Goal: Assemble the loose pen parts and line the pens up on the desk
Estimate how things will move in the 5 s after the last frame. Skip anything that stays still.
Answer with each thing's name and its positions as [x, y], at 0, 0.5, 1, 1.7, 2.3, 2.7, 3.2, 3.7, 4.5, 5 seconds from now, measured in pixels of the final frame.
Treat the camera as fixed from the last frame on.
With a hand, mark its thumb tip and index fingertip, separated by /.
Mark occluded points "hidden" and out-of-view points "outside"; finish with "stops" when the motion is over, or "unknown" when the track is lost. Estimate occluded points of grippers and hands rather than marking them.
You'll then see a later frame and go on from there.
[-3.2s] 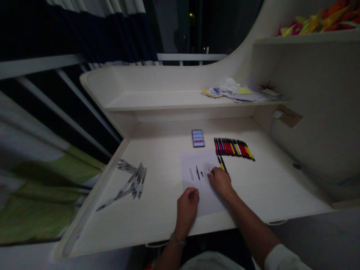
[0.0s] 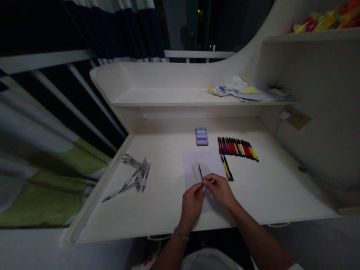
black ink refill: [200, 170] [200, 170] [205, 171] [204, 173] [200, 180] [199, 178] [203, 179] stops
clear pen tip barrel: [193, 173] [193, 173] [193, 173] [193, 173] [193, 173] [193, 173] [193, 173] [193, 173] [207, 160] [207, 164]
right hand: [204, 182]/[202, 181] [203, 175]/[203, 175] [210, 175]/[210, 175] [203, 181]/[203, 181] [200, 170]/[200, 169] [203, 169]/[200, 168] [206, 166]/[204, 166] [202, 172]/[200, 173] [209, 159]/[209, 153] [208, 161]/[209, 154]

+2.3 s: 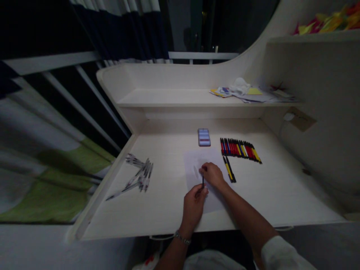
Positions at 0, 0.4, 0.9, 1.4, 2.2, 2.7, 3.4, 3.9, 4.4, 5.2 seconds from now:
clear pen body: [201, 191] [199, 190] [203, 191] [202, 190] [202, 191] [204, 192] [206, 193] [209, 192] stops
clear pen tip barrel: [196, 173] [196, 173] [196, 173] [196, 173] [210, 161] [210, 164] [212, 170] [210, 181] [212, 185] hidden
left hand: [207, 189]/[207, 186] [205, 189]/[205, 185] [209, 190]/[209, 186] [207, 190]/[208, 186] [208, 190]/[208, 186] [209, 191]/[209, 187] [211, 193]/[212, 189] [213, 191]/[215, 192] stops
right hand: [203, 170]/[203, 170] [205, 169]/[203, 169] [209, 167]/[207, 167] [205, 173]/[203, 173] [212, 160]/[212, 154] [211, 162]/[211, 155] [212, 168]/[212, 161] [211, 172]/[210, 172] [210, 174]/[212, 177] [210, 175]/[208, 177]

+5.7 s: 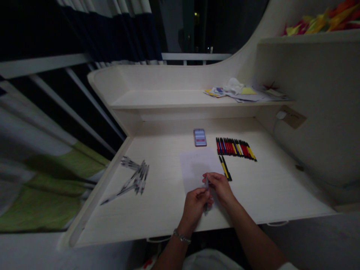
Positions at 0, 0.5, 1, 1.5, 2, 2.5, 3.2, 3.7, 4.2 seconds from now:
clear pen body: [207, 192] [196, 178] [224, 177] [224, 177] [219, 168] [210, 164] [210, 165] [229, 172] [232, 176]
left hand: [212, 192]/[212, 195] [202, 179]/[201, 178] [205, 195]/[207, 189] [205, 202]/[208, 194] [199, 185]/[203, 181] [199, 185]/[202, 180] [199, 185]/[202, 179] [199, 185]/[202, 180] [217, 188]/[215, 183]
right hand: [208, 175]/[204, 178] [210, 181]/[209, 178] [235, 162]/[229, 165] [232, 161]/[230, 164] [228, 152]/[220, 160] [204, 161]/[206, 163] [204, 161]/[205, 165] [238, 159]/[229, 167] [248, 163]/[240, 173]

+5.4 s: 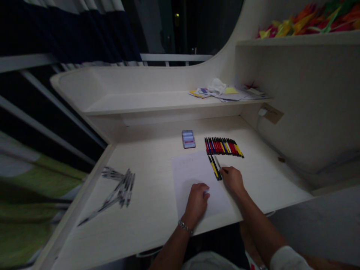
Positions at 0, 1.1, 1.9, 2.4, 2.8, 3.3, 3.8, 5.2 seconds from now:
clear pen body: [94, 214] [94, 214] [162, 194] [192, 188] [197, 187] [197, 189] [196, 189] [196, 197]
left hand: [207, 196]/[211, 189] [131, 198]/[134, 194] [165, 189]/[164, 184] [193, 180]/[193, 183] [189, 186]/[191, 189] [189, 187]/[191, 189] [197, 186]/[199, 190] [200, 192]/[198, 188]
right hand: [222, 170]/[221, 172] [196, 186]/[194, 183] [197, 186]/[193, 182] [200, 183]/[195, 182] [200, 182]/[196, 182] [190, 176]/[198, 174] [194, 172]/[192, 175] [193, 174]/[193, 176]

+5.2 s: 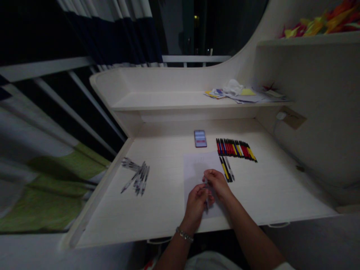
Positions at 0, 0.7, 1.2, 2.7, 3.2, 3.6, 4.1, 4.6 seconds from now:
clear pen body: [206, 194] [206, 195] [201, 205] [202, 204] [202, 206] [206, 200] [209, 203] [209, 203]
clear pen tip barrel: hidden [207, 179] [203, 170] [200, 177] stops
black ink refill: hidden hidden [201, 184] [203, 184] [208, 174] stops
small black pen plunger: hidden hidden hidden hidden hidden hidden [208, 185] [213, 178]
left hand: [210, 190]/[208, 186] [211, 192]/[208, 184] [205, 196]/[204, 190] [207, 194]/[205, 189] [207, 193]/[204, 188] [208, 187]/[204, 187] [211, 189]/[207, 188] [213, 191]/[211, 189]
right hand: [205, 172]/[204, 174] [206, 170]/[204, 171] [202, 164]/[203, 163] [203, 182]/[203, 187] [208, 174]/[208, 175] [207, 183]/[203, 187] [209, 183]/[207, 183] [213, 174]/[212, 177]

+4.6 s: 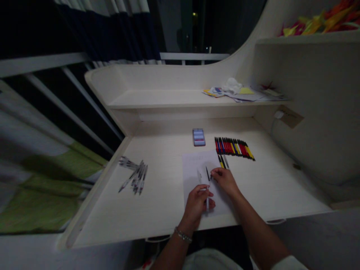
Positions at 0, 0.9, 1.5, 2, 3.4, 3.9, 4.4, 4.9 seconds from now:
clear pen body: [208, 201] [208, 190] [207, 198] [208, 193] [216, 174] [216, 175] [205, 178] [199, 181]
left hand: [211, 190]/[209, 187] [212, 192]/[212, 190] [211, 190]/[208, 187] [209, 184]/[206, 180] [204, 194]/[206, 194] [203, 195]/[206, 195] [206, 174]/[207, 174] [205, 178]/[204, 178]
right hand: [211, 172]/[210, 175] [210, 186]/[207, 190] unknown

